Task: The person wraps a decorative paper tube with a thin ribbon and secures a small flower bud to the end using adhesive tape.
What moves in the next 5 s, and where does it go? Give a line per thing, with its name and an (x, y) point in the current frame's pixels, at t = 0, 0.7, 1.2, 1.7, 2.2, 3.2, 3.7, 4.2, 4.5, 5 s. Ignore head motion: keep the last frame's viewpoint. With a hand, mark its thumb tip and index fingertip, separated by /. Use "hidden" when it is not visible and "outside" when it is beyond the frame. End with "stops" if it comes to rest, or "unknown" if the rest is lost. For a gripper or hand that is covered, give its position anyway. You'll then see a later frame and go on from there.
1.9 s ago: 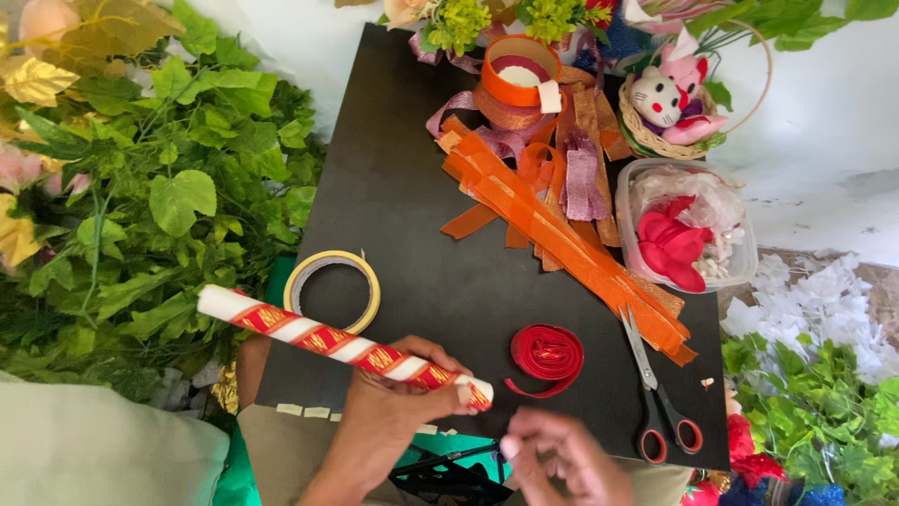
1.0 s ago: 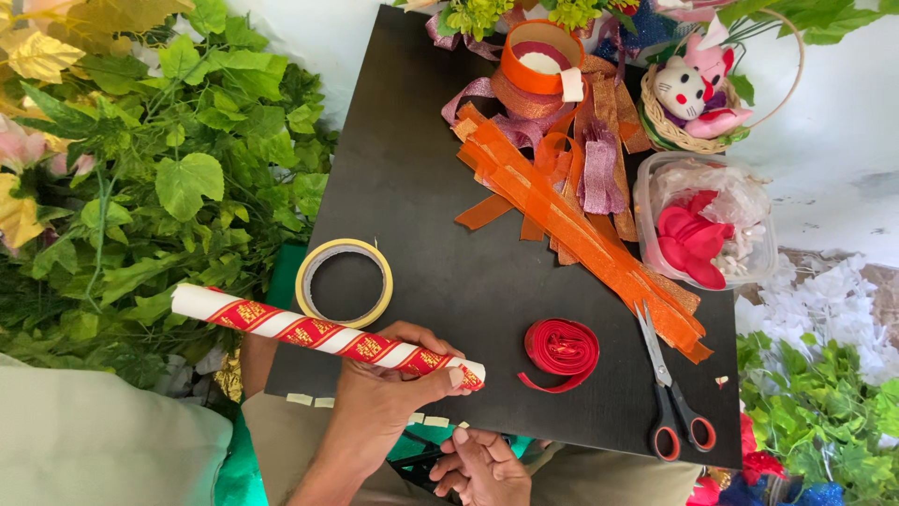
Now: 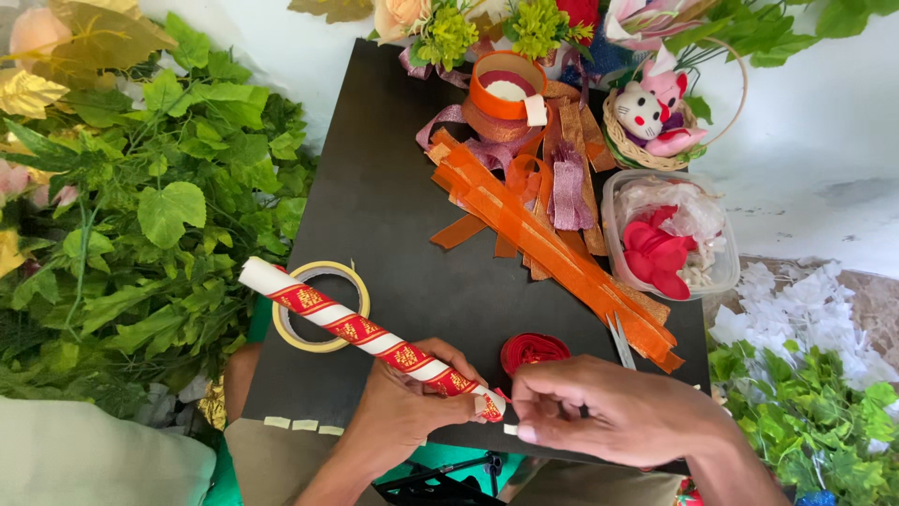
white paper tube with red and gold spiral: (371, 339) (382, 339) (385, 341) (383, 342) (369, 337) (376, 339) (384, 341) (386, 339) (389, 336) (399, 334)
small piece of masking tape: (511, 429) (489, 410) (491, 412) (493, 410) (501, 387) (512, 386) (518, 385) (515, 386) (516, 389) hidden
left hand: (490, 405)/(470, 382) (501, 414)/(480, 387) (500, 414)/(481, 388) (501, 411)/(483, 387) (492, 389)/(473, 368) (504, 384)/(484, 364) (508, 386)/(491, 364) (513, 388)/(496, 364) (515, 388)/(498, 366) (520, 385)/(501, 367)
right hand: (519, 433)/(542, 432) (509, 416)/(522, 420) (512, 417)/(527, 417) (523, 420)/(525, 413) (522, 399)/(518, 390) (513, 402)/(504, 362) (516, 402)/(505, 368) (526, 383)/(515, 387) (526, 388)/(512, 386) (519, 402)/(512, 384)

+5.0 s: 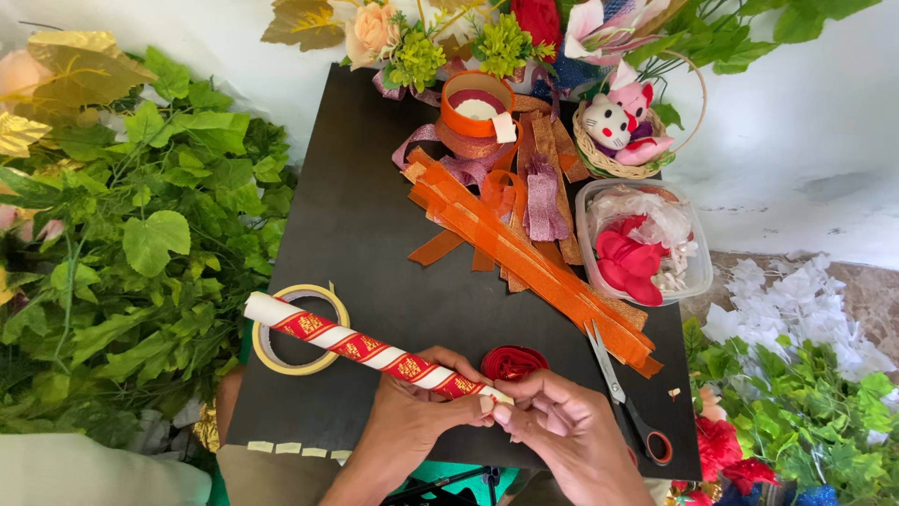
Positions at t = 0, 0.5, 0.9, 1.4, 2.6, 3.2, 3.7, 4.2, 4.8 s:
white paper tube with red and gold spiral: (378, 354) (397, 344) (401, 343) (398, 351) (420, 354) (431, 341) (451, 344) (469, 347) (445, 367)
coil of red ribbon: (514, 365) (514, 365) (514, 365) (514, 365) (515, 367) (559, 360) stops
left hand: (496, 400)/(478, 383) (480, 366)/(496, 370) (497, 378)/(504, 382) (493, 392)/(504, 387) (463, 415)/(415, 437) (473, 400)/(431, 420) unknown
right hand: (498, 417)/(492, 399) (514, 392)/(507, 409) (523, 392)/(519, 409) (522, 403)/(532, 410) (499, 394)/(512, 341) (539, 376)/(573, 330) (496, 368)/(517, 323) (464, 357)/(463, 358) (432, 384)/(452, 360)

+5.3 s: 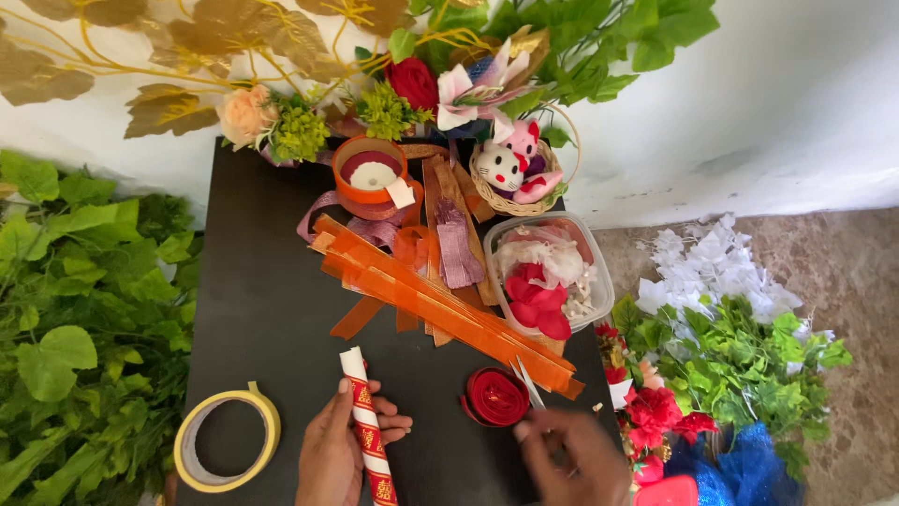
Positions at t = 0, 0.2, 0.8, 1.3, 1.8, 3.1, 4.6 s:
white paper tube with red and gold spiral: (372, 447) (371, 444) (374, 448) (373, 444) (372, 446) (366, 444) (291, 410)
left hand: (343, 382)/(382, 388) (343, 381)/(381, 386) (347, 380)/(385, 386) (348, 380)/(388, 386) (349, 378)/(388, 385) (345, 371)/(384, 384) (323, 310)/(319, 328)
right hand: (521, 431)/(526, 420) (573, 391)/(569, 372) (555, 389)/(564, 382) (554, 389)/(563, 374) (564, 388)/(574, 391) (332, 241)/(331, 234) (373, 150)/(370, 157)

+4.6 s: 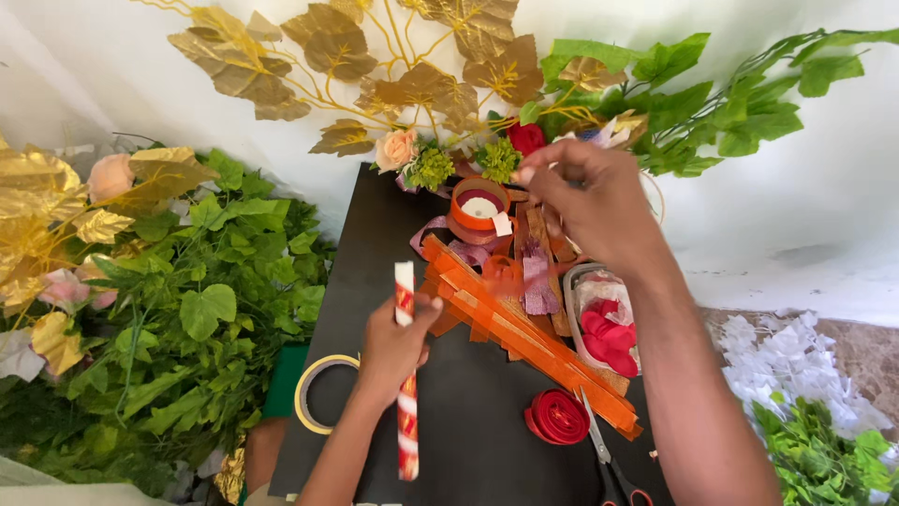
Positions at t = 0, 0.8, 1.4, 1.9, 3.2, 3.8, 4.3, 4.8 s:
white paper tube with red and gold spiral: (406, 370) (412, 333) (406, 340) (409, 353) stops
glittery orange ribbon strip: hidden hidden hidden (492, 302) (501, 294) (476, 338) (480, 346) (506, 360)
left hand: (438, 300)/(430, 315) (412, 269)/(406, 291) (413, 284)/(387, 277) (417, 288)/(386, 279) (514, 283)/(506, 265) (492, 297)/(478, 274) (498, 312)/(494, 288) (517, 335)/(522, 316)
right hand: (526, 179)/(521, 184) (496, 295)/(494, 290) (481, 290)/(475, 286) (473, 286)/(473, 285) (521, 244)/(513, 243) (643, 429)/(644, 417) (640, 424)/(643, 433) (633, 421)/(640, 424)

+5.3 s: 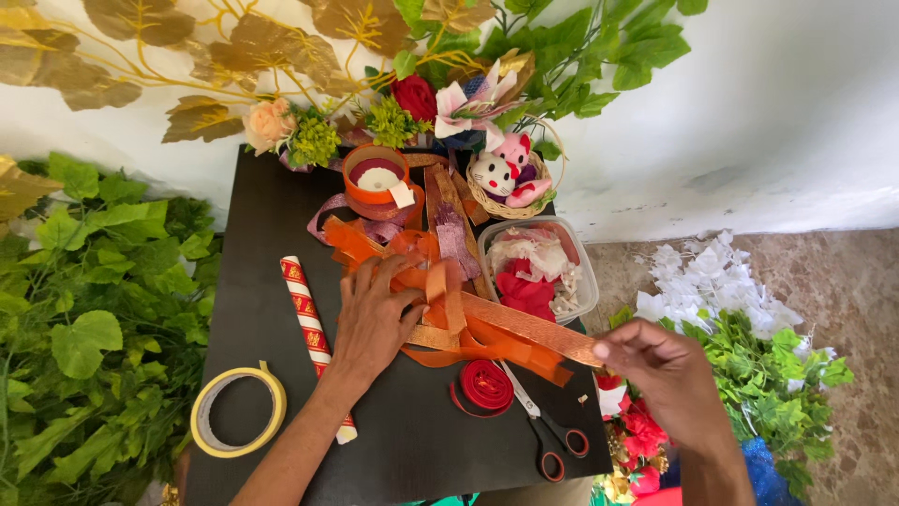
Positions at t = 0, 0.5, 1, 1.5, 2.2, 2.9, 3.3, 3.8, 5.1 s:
white paper tube with red and gold spiral: (317, 349) (317, 349) (317, 349) (317, 349) (317, 349) (317, 349) (317, 349) (317, 349) (353, 451)
glittery orange ribbon strip: (520, 325) (636, 320) (621, 357) (487, 388) (450, 375) (414, 331) (439, 320) (468, 359) (433, 453)
left hand: (424, 307)/(419, 303) (420, 306)/(422, 295) (448, 315)/(445, 301) (433, 321)/(445, 303) (383, 317)/(382, 274) (276, 311)/(290, 305) (307, 338)/(315, 339) (326, 289)/(290, 319) (365, 371)/(390, 401)
right hand: (598, 356)/(598, 361) (792, 331)/(778, 338) (663, 303)/(641, 303) (450, 332)/(454, 294) (435, 329)/(427, 327) (526, 365)/(520, 373) (573, 308)/(576, 306) (512, 352)/(517, 325) (394, 398)/(398, 395)

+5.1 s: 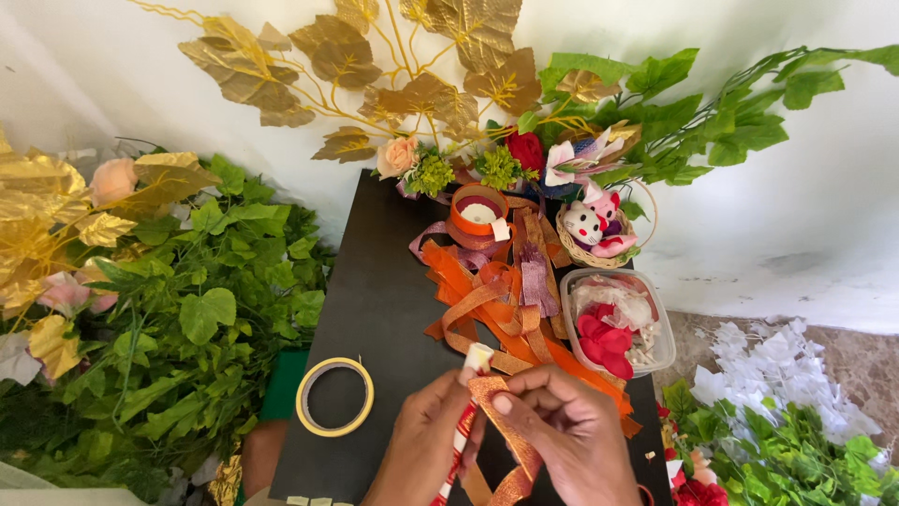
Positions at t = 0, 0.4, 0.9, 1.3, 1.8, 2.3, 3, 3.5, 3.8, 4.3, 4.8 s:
white paper tube with red and gold spiral: (457, 443) (456, 447) (470, 453) (477, 450) (481, 450) (482, 452) (495, 457) (495, 459) (491, 459) (492, 444) (494, 446)
left hand: (473, 374)/(489, 407) (469, 368)/(496, 428) (488, 383)/(497, 436) (501, 380)/(505, 447) (508, 380)/(509, 445) (514, 380)/(509, 452) (521, 390)/(541, 414) (527, 386)/(525, 454) (525, 388)/(519, 467) (519, 386)/(490, 451) (521, 388)/(501, 452)
right hand: (497, 404)/(498, 402) (491, 388)/(501, 395) (501, 389)/(514, 398) (509, 389)/(518, 375) (511, 390)/(502, 379) (512, 389)/(504, 383) (526, 400)/(517, 391) (524, 404)/(514, 384) (520, 408)/(512, 387) (522, 407)/(508, 383) (522, 406)/(513, 379)

